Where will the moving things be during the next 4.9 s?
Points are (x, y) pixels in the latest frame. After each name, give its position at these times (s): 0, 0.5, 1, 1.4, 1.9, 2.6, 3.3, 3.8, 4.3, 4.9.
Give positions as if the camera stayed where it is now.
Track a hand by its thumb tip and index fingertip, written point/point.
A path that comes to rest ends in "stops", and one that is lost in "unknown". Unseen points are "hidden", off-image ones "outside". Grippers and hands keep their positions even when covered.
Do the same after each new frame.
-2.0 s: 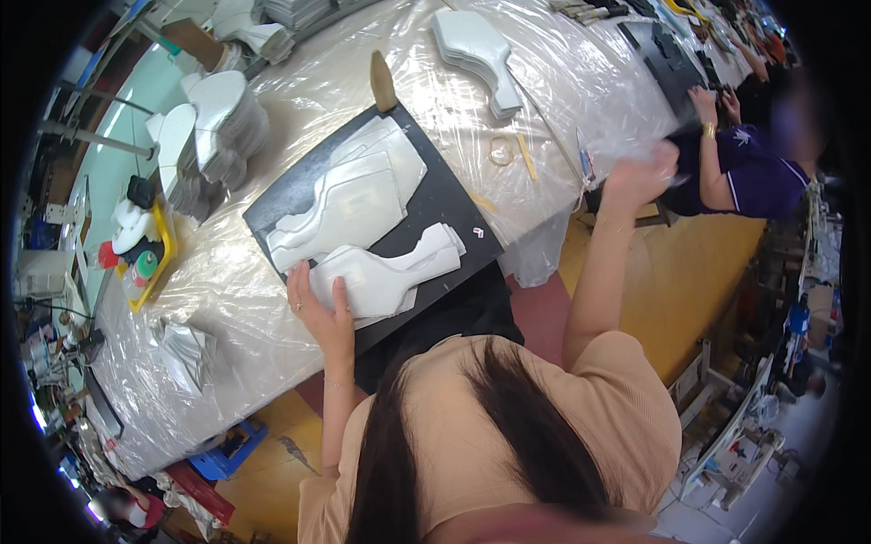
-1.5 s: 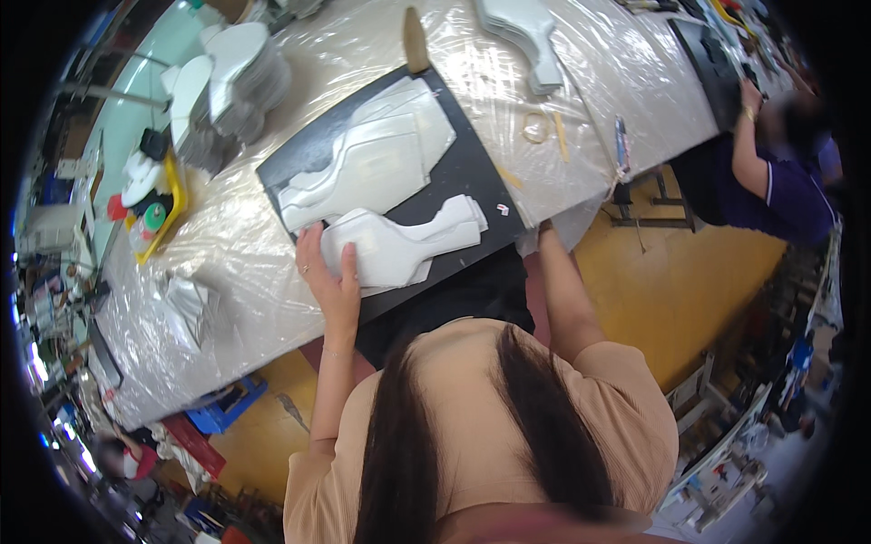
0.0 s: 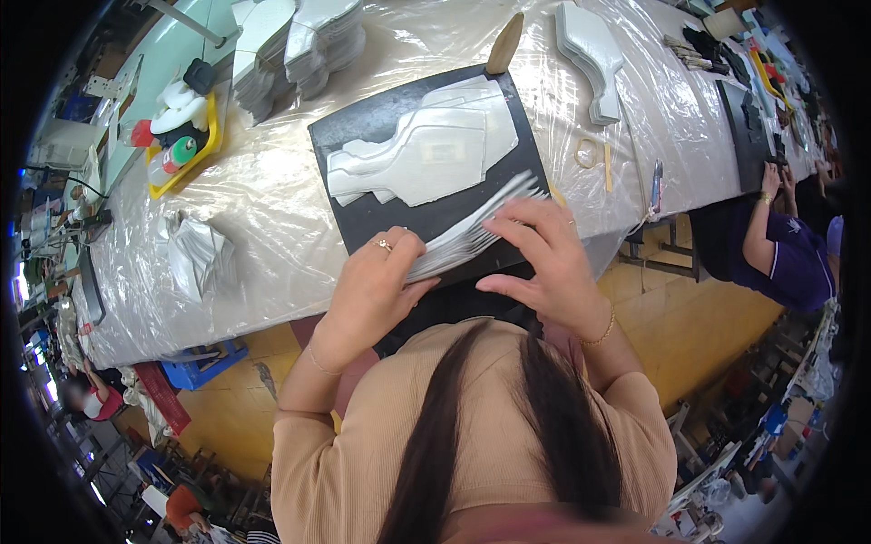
thin stack of white cut pieces: (460, 239) (427, 239) (424, 251) (422, 246) (414, 238) (427, 194) (276, 251) (280, 252) (283, 252) (268, 255)
thick stack of white cut pieces: (591, 54) (591, 54) (591, 54) (591, 54) (591, 54) (591, 54) (591, 54) (584, 55) (585, 54) (609, 87)
left hand: (434, 281)/(416, 251) (408, 267)/(378, 225) (397, 275)/(383, 235) (398, 270)/(370, 218) (416, 249)/(371, 197) (429, 264)/(402, 211) (246, 238)/(254, 229) (259, 235)/(258, 236) (264, 236)/(251, 229) (415, 201)/(388, 153)
right hand: (489, 280)/(494, 224) (464, 254)/(457, 228) (453, 269)/(452, 243) (452, 264)/(440, 237) (439, 265)/(440, 230) (442, 231)/(440, 202) (578, 73)/(580, 63) (600, 39)/(607, 71) (594, 38)/(599, 56) (648, 93)/(619, 71)

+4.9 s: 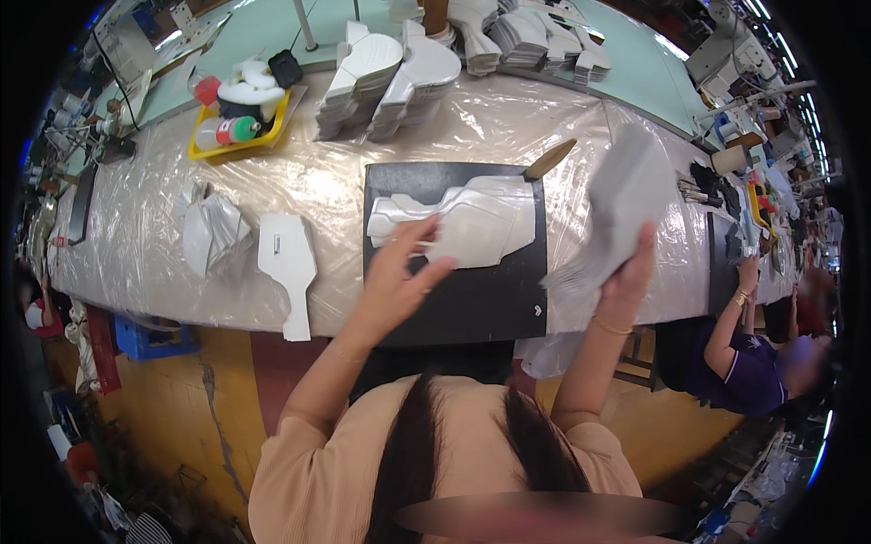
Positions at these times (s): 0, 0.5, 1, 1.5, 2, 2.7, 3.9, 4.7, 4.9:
thick stack of white cut pieces: (619, 211) (388, 248) (286, 261) (288, 261) (283, 251) (282, 266) stops
white paddle-shaped piece: hidden hidden hidden hidden hidden (473, 231) (487, 254) (488, 262) (488, 262)
left hand: (449, 262)/(439, 216) (364, 256)/(362, 242) (266, 264)/(275, 263) (274, 263)/(258, 263) (302, 319)/(262, 266) (384, 244)/(357, 221) (423, 280)/(426, 259) (406, 265)/(411, 263) (409, 266)/(415, 265)
right hand: (648, 221)/(630, 199) (426, 261)/(422, 242) (309, 261)/(315, 252) (312, 257)/(321, 240) (311, 264)/(318, 241) (401, 279)/(398, 265) (432, 271)/(434, 266) (453, 279)/(454, 281) (467, 270)/(465, 274)

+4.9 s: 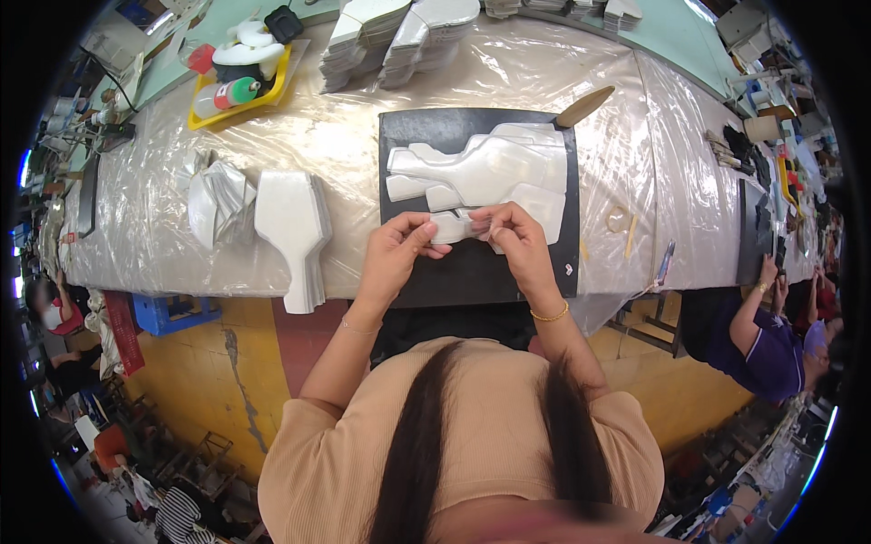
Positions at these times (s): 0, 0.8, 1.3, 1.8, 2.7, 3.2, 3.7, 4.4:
white paddle-shaped piece: (517, 218) (506, 259) (514, 258) (499, 270) (490, 279) stops
white paddle-shaped piece: (493, 169) (493, 169) (493, 169) (493, 169) (516, 189) (516, 191) (525, 204) (495, 240)
clear plastic film: hidden hidden (585, 252) (668, 268) (483, 210) (493, 215) (494, 224) (536, 238)
left hand: (431, 222)/(437, 220) (430, 242)/(431, 239) (422, 247)/(424, 246) (417, 250)/(411, 247) (435, 197)/(432, 179) (455, 216)/(466, 195) (440, 206)/(445, 198) (415, 214)/(418, 205)
right hand: (494, 226)/(492, 230) (498, 266)/(529, 263) (599, 256)/(613, 260) (686, 241)/(691, 246) (455, 201)/(457, 193) (467, 209)/(472, 207) (475, 218)/(475, 220) (505, 240)/(528, 251)

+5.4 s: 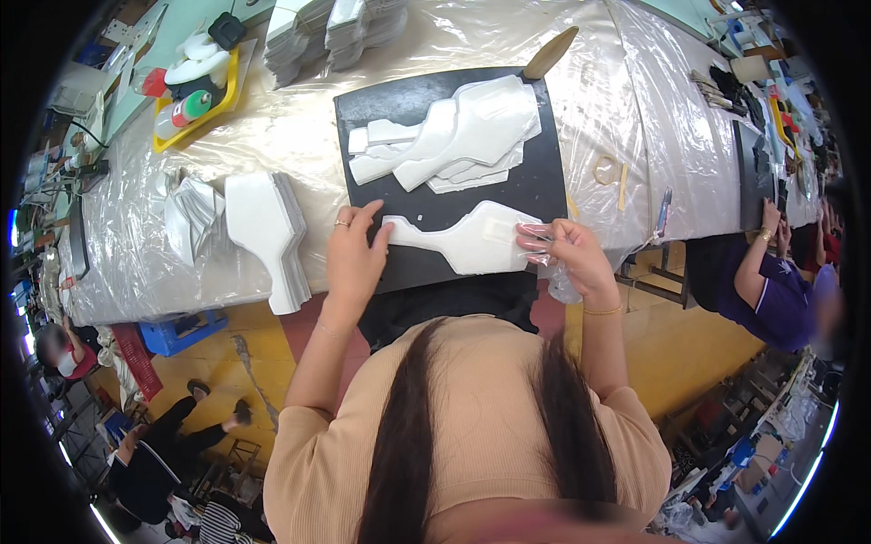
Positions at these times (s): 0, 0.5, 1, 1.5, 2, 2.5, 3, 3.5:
white paddle-shaped piece: (476, 239) (462, 226) (456, 241) (456, 241) (456, 241) (456, 241) (456, 241) hidden
white paddle-shaped piece: (470, 132) (470, 132) (470, 132) (469, 135) (470, 136) (465, 141) (465, 182) (468, 230)
clear plastic film: (558, 265) (547, 231) (632, 200) (454, 194) (457, 193) (460, 193) (514, 188) (558, 240)
left hand: (386, 228)/(375, 208) (477, 288)/(486, 234) (440, 207)/(422, 177) (420, 185)/(411, 169) (422, 198)/(427, 181) (405, 185)/(412, 178) (390, 192)/(392, 184) (378, 223)/(381, 220)
right hand: (545, 244)/(566, 247) (541, 208)/(556, 212) (649, 167)/(647, 166) (433, 188)/(433, 176) (434, 190)/(439, 182) (455, 181)/(458, 181) (480, 190)/(500, 194) (547, 225)/(566, 230)

